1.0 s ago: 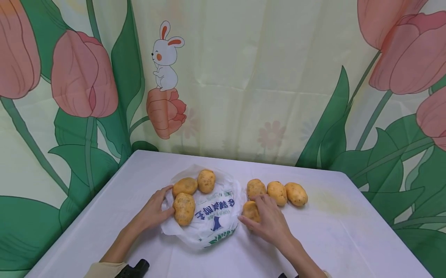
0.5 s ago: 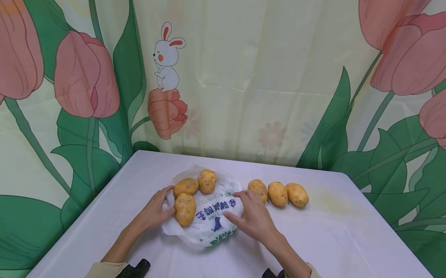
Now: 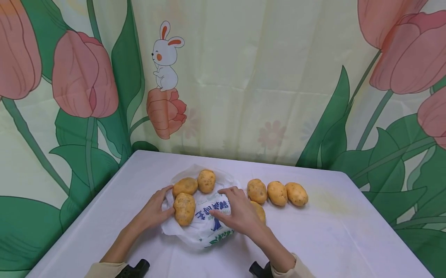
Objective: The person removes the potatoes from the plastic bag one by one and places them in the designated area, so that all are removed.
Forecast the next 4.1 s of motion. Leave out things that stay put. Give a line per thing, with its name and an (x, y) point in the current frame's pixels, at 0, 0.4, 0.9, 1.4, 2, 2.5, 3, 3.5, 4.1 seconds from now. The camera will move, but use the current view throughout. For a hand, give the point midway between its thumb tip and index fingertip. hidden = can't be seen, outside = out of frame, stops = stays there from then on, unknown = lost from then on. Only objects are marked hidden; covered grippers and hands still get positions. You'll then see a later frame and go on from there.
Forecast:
large yellow potato: (184, 209) (184, 209) (184, 209) (184, 209) (183, 209) (186, 209) (194, 210) (201, 212) (214, 211)
right hand: (217, 203) (205, 206) (193, 208) (188, 209) (184, 210) (187, 210) (196, 211) (202, 213) (215, 212)

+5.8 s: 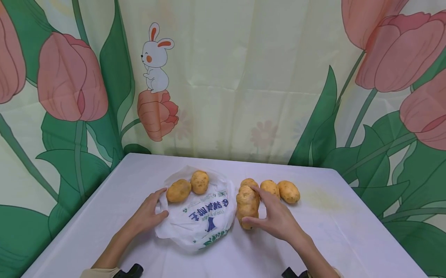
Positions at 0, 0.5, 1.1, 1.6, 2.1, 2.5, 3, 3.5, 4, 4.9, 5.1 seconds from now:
large yellow potato: (247, 202) (258, 203) (270, 207) (272, 214) stops
right hand: (250, 203) (261, 204) (272, 209) (274, 215) (272, 216) (272, 215) (270, 212) (259, 207) (245, 205) (223, 200) (219, 198)

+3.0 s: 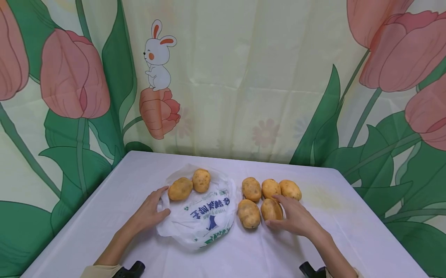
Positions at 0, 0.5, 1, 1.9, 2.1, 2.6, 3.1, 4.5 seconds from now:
right hand: (272, 211) (260, 206) (246, 204) (225, 199) (221, 196) (214, 192) (209, 188) (201, 181)

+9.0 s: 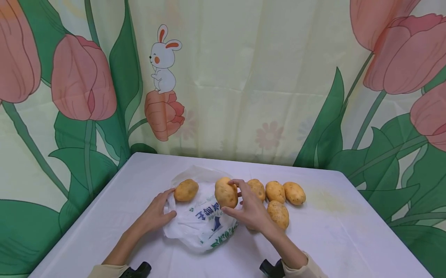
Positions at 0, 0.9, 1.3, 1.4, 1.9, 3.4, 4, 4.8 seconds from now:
speckled yellow potato: (226, 193) (243, 194) (252, 198) (254, 198) (264, 198) (299, 204) (303, 213) (303, 218)
right hand: (227, 197) (245, 199) (253, 200) (256, 200) (266, 199) (301, 207) (305, 216) (304, 221)

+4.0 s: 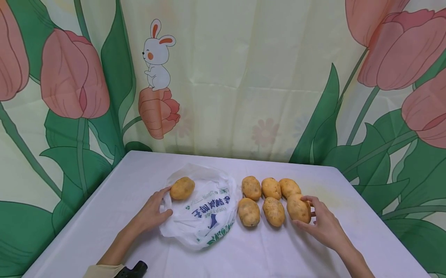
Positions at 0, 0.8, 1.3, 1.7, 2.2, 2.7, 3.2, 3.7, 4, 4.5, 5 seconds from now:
right hand: (301, 212) (300, 217) (299, 215) (291, 209) (280, 205) (267, 200) (254, 198) (240, 196) (233, 197) (223, 195) (212, 195)

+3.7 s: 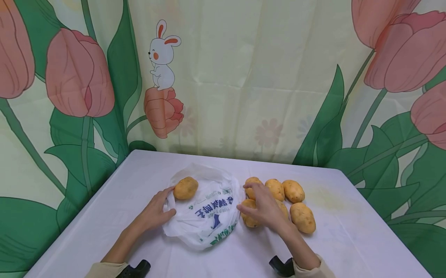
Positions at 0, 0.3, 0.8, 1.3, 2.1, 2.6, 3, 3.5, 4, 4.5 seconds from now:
right hand: (244, 197) (236, 197) (226, 196) (215, 196) (205, 192) (199, 190) (194, 189) (187, 189) stops

